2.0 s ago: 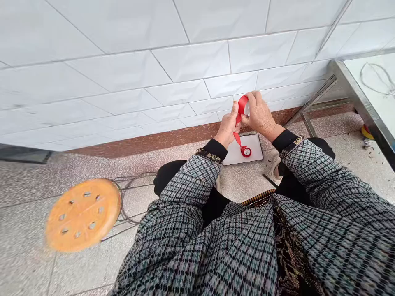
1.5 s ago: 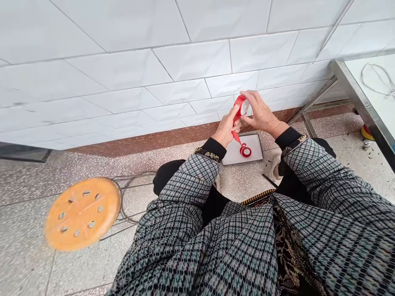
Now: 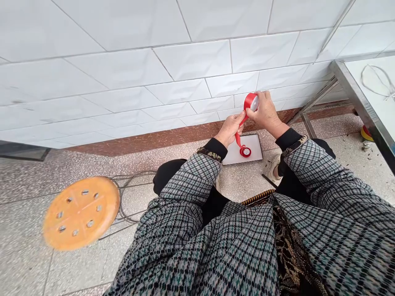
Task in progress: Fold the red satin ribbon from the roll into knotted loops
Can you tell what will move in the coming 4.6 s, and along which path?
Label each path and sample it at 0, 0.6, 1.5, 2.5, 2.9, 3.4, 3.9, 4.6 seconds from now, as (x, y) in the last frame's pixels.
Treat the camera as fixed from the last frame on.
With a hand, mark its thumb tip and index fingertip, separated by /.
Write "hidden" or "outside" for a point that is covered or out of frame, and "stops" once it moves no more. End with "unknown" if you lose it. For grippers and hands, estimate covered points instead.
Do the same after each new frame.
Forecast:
red satin ribbon roll: (251, 103) (243, 108) (247, 107) (250, 103) (253, 102) (246, 106) (249, 101) (246, 107)
left hand: (249, 107)/(242, 121) (242, 101)/(236, 118) (246, 104)/(242, 119) (251, 107)/(248, 114) (248, 115)/(250, 120) (241, 94)/(240, 117) (240, 96)/(242, 117) (245, 96)/(244, 113)
right hand: (248, 110)/(251, 93) (244, 116)/(239, 102) (242, 106)/(243, 100) (242, 96)/(247, 105) (247, 101)/(253, 104) (247, 114)/(246, 97) (247, 110)/(250, 94) (248, 116)/(243, 100)

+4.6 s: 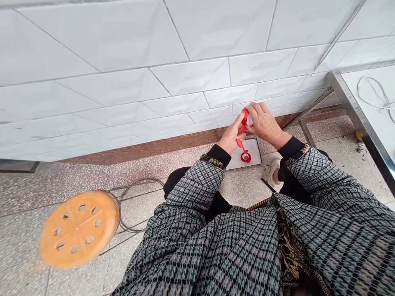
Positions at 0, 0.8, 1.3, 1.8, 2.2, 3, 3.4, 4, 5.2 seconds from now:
red satin ribbon roll: (246, 117) (247, 111) (257, 107) (256, 109) (252, 112) (248, 115) (249, 112) (255, 109) (250, 113)
left hand: (244, 107)/(245, 123) (249, 110)/(249, 120) (252, 119)/(251, 126) (253, 122)/(252, 127) (244, 108)/(245, 126) (249, 109)/(245, 126) (254, 111)/(250, 120) unknown
right hand: (248, 125)/(243, 110) (247, 110)/(245, 114) (253, 101)/(254, 109) unknown

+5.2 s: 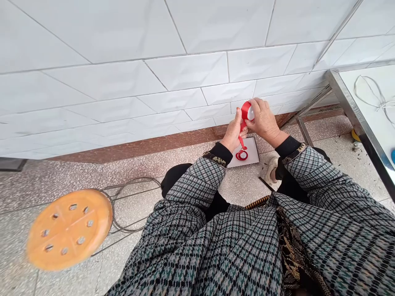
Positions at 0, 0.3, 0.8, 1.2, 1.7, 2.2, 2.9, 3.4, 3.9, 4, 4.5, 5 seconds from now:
red satin ribbon roll: (248, 111) (245, 114) (247, 113) (249, 110) (251, 110) (254, 109) (254, 109) (246, 115) (248, 112) (248, 112) (250, 108) (255, 106)
left hand: (239, 102)/(244, 124) (243, 104)/(242, 123) (248, 105)/(243, 123) (254, 108)/(250, 116) (254, 109)/(251, 114) (252, 108)/(250, 119) (249, 116)/(247, 125) (246, 105)/(243, 122) (247, 107)/(243, 122) (248, 107)/(242, 122) (251, 109)/(248, 117) (249, 118)/(249, 122)
right hand: (249, 120)/(246, 101) (249, 122)/(242, 105) (248, 102)/(246, 113) (248, 107)/(247, 110) (248, 108)/(246, 111) (248, 107)/(249, 111) (251, 116)/(255, 101) (250, 121)/(244, 105) (248, 110)/(250, 101) (248, 106)/(248, 110) (249, 107)/(247, 106) unknown

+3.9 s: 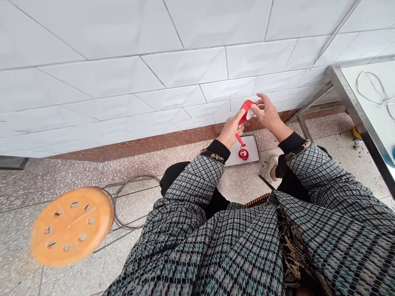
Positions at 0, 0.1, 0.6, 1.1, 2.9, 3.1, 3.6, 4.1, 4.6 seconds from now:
red satin ribbon roll: (248, 109) (248, 109) (249, 105) (254, 103) (249, 105) (254, 102) (252, 105) (245, 111) (247, 106)
left hand: (246, 105)/(243, 120) (247, 105)/(242, 120) (251, 106)/(248, 115) (249, 116)/(249, 120) unknown
right hand: (248, 107)/(250, 99) (247, 103)/(248, 107) (248, 104)/(247, 104) unknown

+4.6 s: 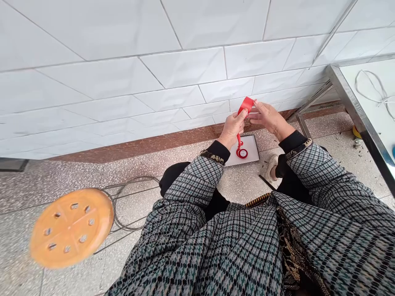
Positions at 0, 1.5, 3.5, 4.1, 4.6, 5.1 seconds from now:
red satin ribbon roll: (247, 106) (253, 112) (249, 107) (246, 110) (248, 110) (254, 105)
left hand: (249, 102)/(242, 119) (251, 105)/(254, 122) (238, 102)/(240, 122) (241, 115)/(242, 122) unknown
right hand: (251, 97)/(246, 104) (247, 119)/(241, 100) (249, 98)/(247, 105) (245, 103)/(245, 111) (246, 99)/(245, 113) (253, 94)/(253, 108)

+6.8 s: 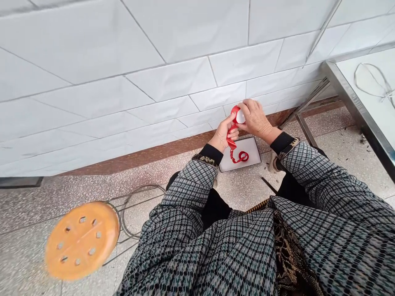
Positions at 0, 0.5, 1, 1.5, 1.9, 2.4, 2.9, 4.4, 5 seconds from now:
red satin ribbon roll: (238, 115) (240, 113) (245, 108) (248, 105) (253, 101) (254, 102) (245, 111) (248, 109) (257, 101)
left hand: (236, 108)/(237, 124) (237, 108)/(240, 123) (251, 110)/(248, 113) (252, 112)/(249, 107) (250, 114)/(247, 122) (250, 114)/(249, 123) (236, 102)/(241, 123) (250, 109)/(248, 119) (246, 118)/(247, 123)
right hand: (237, 122)/(235, 106) (238, 121)/(235, 104) (248, 103)/(243, 103) (249, 104)/(246, 98) (248, 104)/(251, 95) (249, 110)/(251, 92) (246, 119)/(239, 105) (246, 104)/(246, 111) (249, 104)/(254, 101)

